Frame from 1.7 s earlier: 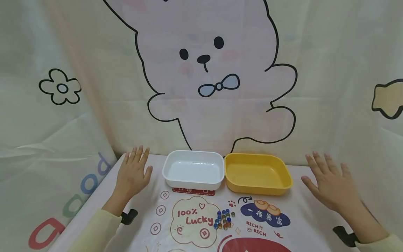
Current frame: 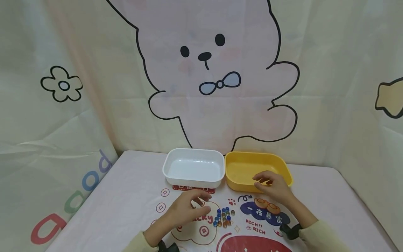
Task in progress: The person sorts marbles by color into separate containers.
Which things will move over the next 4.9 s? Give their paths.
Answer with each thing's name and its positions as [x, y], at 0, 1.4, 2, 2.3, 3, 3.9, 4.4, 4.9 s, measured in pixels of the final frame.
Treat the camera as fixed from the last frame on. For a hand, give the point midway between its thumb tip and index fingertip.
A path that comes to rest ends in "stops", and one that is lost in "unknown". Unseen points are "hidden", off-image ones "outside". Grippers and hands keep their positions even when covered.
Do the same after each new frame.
light blue glass marble: [215, 224] [215, 223] [216, 222] [216, 218] [207, 186] [205, 169] [202, 165] [198, 167]
left hand: [214, 204] [219, 228] [219, 228] [218, 221] [208, 187] [206, 169] [203, 165] [200, 169]

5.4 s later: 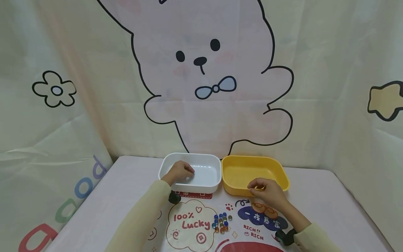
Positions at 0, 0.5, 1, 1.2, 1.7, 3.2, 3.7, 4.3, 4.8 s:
light blue glass marble: [193, 174] [205, 173] stops
left hand: [196, 176] [197, 169] [194, 168] [193, 170] [201, 191] [216, 229] [216, 229] [216, 229] [215, 226]

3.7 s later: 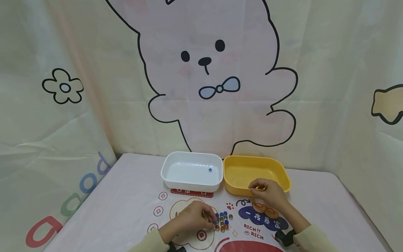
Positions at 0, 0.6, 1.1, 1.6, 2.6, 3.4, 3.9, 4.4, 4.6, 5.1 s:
light blue glass marble: [215, 223] [215, 223] [214, 222] [214, 208] [208, 180] [201, 167] [199, 167] [198, 168] [198, 168] [196, 171]
left hand: [217, 227] [217, 227] [216, 224] [217, 210] [211, 180] [204, 167] [201, 169] [199, 171] stops

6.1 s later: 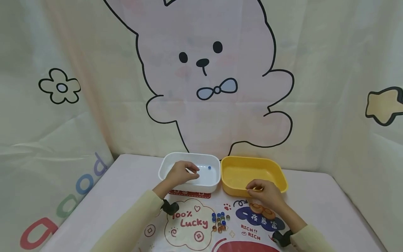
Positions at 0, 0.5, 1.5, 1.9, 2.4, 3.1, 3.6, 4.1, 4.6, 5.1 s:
dark blue glass marble: [213, 215] [213, 215] [213, 215] [214, 215] [214, 215] [214, 206] [211, 193] [205, 183] [198, 174] [195, 167]
left hand: [201, 174] [209, 191] [217, 218] [217, 219] [216, 219] [217, 210] [215, 196] [209, 186] [202, 177] [198, 170]

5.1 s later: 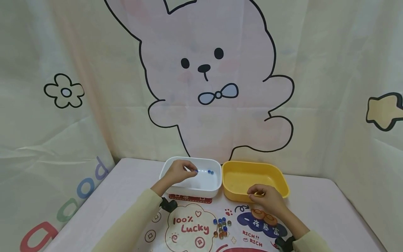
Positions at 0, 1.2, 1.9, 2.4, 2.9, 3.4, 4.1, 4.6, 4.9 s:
dark blue glass marble: [196, 171] [189, 175] [188, 178] [206, 171] stops
left hand: [199, 174] [191, 177] [190, 179] [190, 178] [192, 174] [195, 178] [204, 198] [214, 210] [217, 218]

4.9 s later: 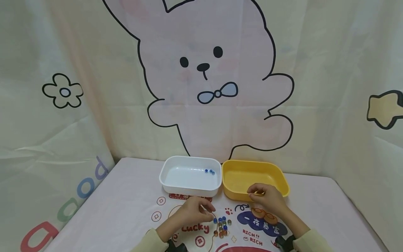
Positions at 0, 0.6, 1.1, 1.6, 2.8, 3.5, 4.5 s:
blue glass marble: [215, 221] [215, 221] [215, 220] [215, 219] [215, 220] [213, 209] [207, 183]
left hand: [217, 217] [218, 221] [218, 222] [218, 222] [218, 223] [217, 212] [210, 186]

